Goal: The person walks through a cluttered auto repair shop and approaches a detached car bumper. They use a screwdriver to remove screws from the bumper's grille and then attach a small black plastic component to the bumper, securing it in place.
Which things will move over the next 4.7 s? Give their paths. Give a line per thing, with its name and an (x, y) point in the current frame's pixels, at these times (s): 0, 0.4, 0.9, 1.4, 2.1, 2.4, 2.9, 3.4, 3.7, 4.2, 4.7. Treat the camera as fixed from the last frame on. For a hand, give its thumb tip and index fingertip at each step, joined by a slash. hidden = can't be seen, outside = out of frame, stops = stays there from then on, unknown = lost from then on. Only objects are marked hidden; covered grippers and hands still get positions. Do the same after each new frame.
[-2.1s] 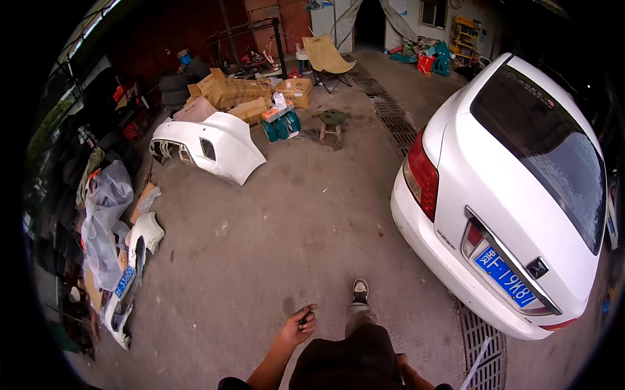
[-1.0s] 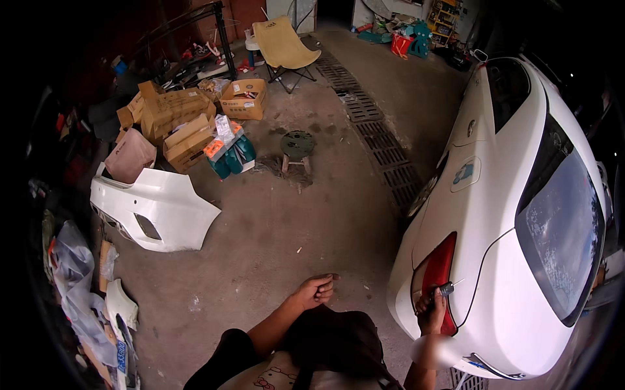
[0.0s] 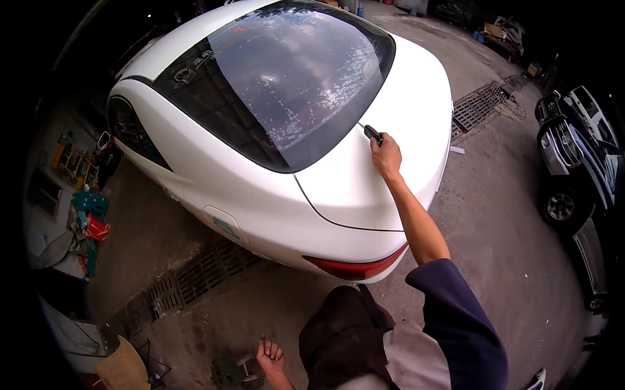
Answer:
black car key fob: (372, 134) (368, 137) (358, 125) (215, 363) outside (245, 376) (194, 365) (148, 318) (163, 330) (182, 387) (231, 389)
handful of small screws and black clips: hidden hidden (265, 340) hidden hidden hidden hidden hidden hidden hidden (254, 380)
left hand: (258, 341)/(261, 336) (251, 315)/(257, 312) (256, 338)/(260, 333) outside/(254, 385) outside outside/(248, 388) (197, 376)/(196, 369) (148, 327)/(153, 324) (162, 346)/(167, 344) (206, 375)/(204, 376) (254, 386)/outside
right hand: (373, 138)/(379, 140) (369, 147)/(380, 134) (365, 125)/(366, 135) (210, 354)/(221, 361) outside (237, 376)/(239, 368) (194, 364)/(198, 360) (147, 321)/(153, 318) (162, 331)/(165, 328) (182, 385)/(182, 381) (228, 386)/(229, 383)

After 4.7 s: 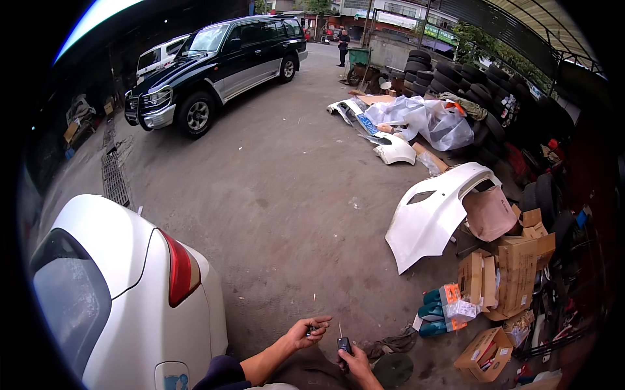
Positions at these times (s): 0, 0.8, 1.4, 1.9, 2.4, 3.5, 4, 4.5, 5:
black car key fob: (344, 346) (376, 307) hidden hidden hidden (358, 380) outside outside hidden
handful of small screws and black clips: (311, 330) (349, 291) (337, 287) (328, 284) (327, 273) (368, 317) outside outside outside
left hand: (318, 326)/(330, 320) (353, 285)/(361, 282) (339, 283)/(342, 286) (330, 272)/(334, 277) (334, 259)/(341, 262) (376, 309)/(388, 309) outside outside outside
right hand: (340, 350)/(340, 352) (374, 309)/(372, 313) (368, 306)/(365, 315) (370, 308)/(366, 314) (363, 315)/(359, 321) (357, 380)/(355, 382) outside outside outside

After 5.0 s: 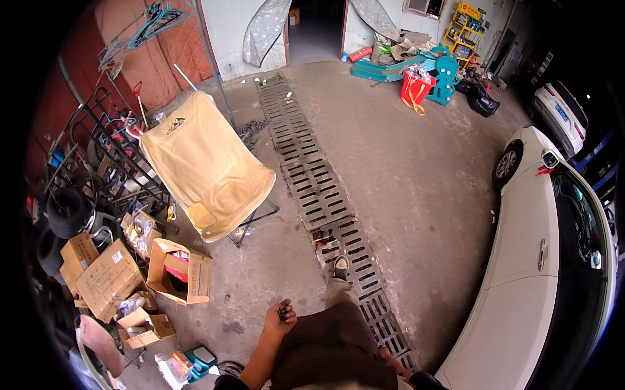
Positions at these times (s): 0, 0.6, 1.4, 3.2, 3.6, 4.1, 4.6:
black car key fob: (360, 281) (351, 158) (280, 162) hidden hidden hidden hidden
handful of small screws and black clips: (282, 313) (297, 214) (268, 190) hidden hidden hidden hidden
left hand: (284, 306)/(287, 302) (296, 205)/(299, 202) (260, 188)/(258, 188) (313, 272)/(307, 275) outside outside outside
right hand: (372, 346)/(371, 347) (355, 163)/(356, 169) (279, 161)/(283, 162) (310, 279)/(313, 280) (320, 374)/(324, 371) outside unknown

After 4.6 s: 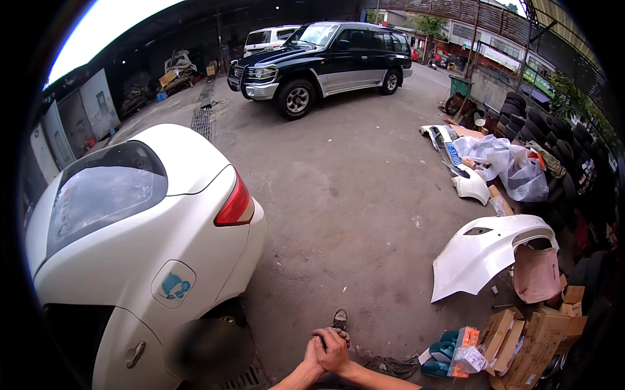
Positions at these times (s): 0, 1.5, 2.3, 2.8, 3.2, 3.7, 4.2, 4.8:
handful of small screws and black clips: hidden (402, 132) (402, 102) (402, 92) (403, 85) (401, 77) (404, 69) hidden
left hand: (322, 330)/(336, 329) (402, 129)/(405, 131) (407, 100)/(409, 100) (403, 91)/(405, 92) (402, 84)/(404, 84) (401, 76)/(403, 77) (404, 67)/(404, 69) (417, 67)/(417, 67)
right hand: (317, 337)/(315, 331) (406, 123)/(406, 120) (406, 94)/(406, 94) (404, 86)/(403, 86) (405, 78)/(404, 79) (404, 75)/(403, 76) (402, 73)/(402, 73) (415, 73)/(414, 73)

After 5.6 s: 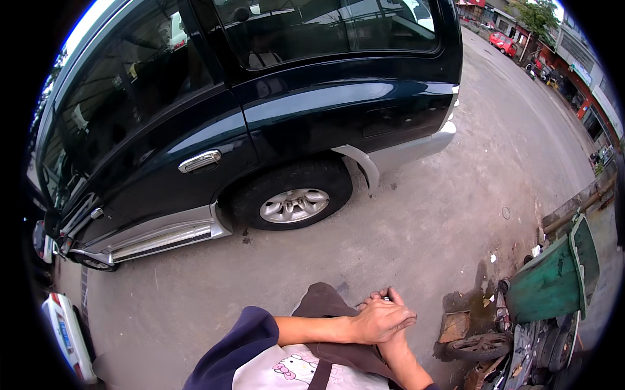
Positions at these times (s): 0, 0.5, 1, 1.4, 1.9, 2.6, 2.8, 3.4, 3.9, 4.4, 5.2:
handful of small screws and black clips: hidden hidden (502, 143) hidden hidden hidden hidden hidden (426, 27) (418, 22) (408, 16)
left hand: (410, 323)/(409, 317) (486, 201)/(486, 198) (503, 139)/(504, 141) (498, 117)/(505, 121) (487, 96)/(492, 99) (465, 61)/(467, 62) (455, 52)/(457, 52) (441, 40)/(444, 41) (427, 27)/(430, 29) (418, 21)/(420, 22) (410, 16)/(410, 17)
right hand: (394, 297)/(384, 293) (474, 209)/(470, 213) (511, 146)/(507, 146) (499, 112)/(498, 115) (493, 88)/(493, 87) (469, 62)/(468, 60) (459, 52)/(458, 51) (442, 38)/(442, 38) (429, 25)/(430, 26) (422, 20)/(422, 20) (411, 14)/(411, 14)

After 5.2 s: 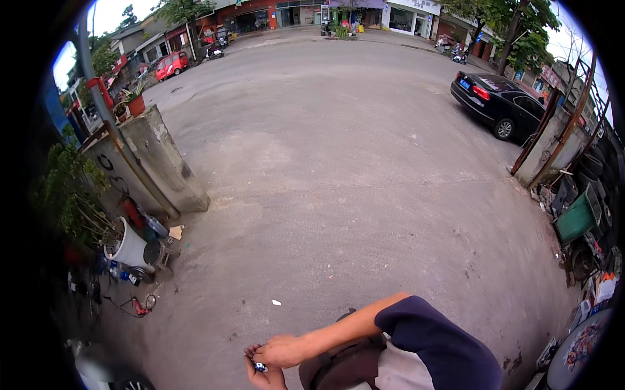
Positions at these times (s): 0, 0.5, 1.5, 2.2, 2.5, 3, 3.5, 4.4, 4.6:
handful of small screws and black clips: (260, 367) (187, 374) (100, 317) (78, 311) (71, 308) (63, 305) (57, 306) (72, 323) (76, 324)
left hand: (258, 356)/(251, 347) (177, 365)/(176, 359) (97, 313)/(96, 309) (79, 327)/(78, 323) (69, 323)/(68, 320) (62, 305)/(62, 303) (57, 304)/(57, 304) (71, 321)/(72, 321) (75, 321)/(76, 322)
right hand: (269, 364)/(266, 359) (187, 370)/(180, 367) (95, 314)/(94, 314) (77, 325)/(77, 323) (64, 317)/(64, 315) (61, 302)/(61, 301) (56, 301)/(57, 301) (96, 317)/(98, 317) (104, 316)/(104, 316)

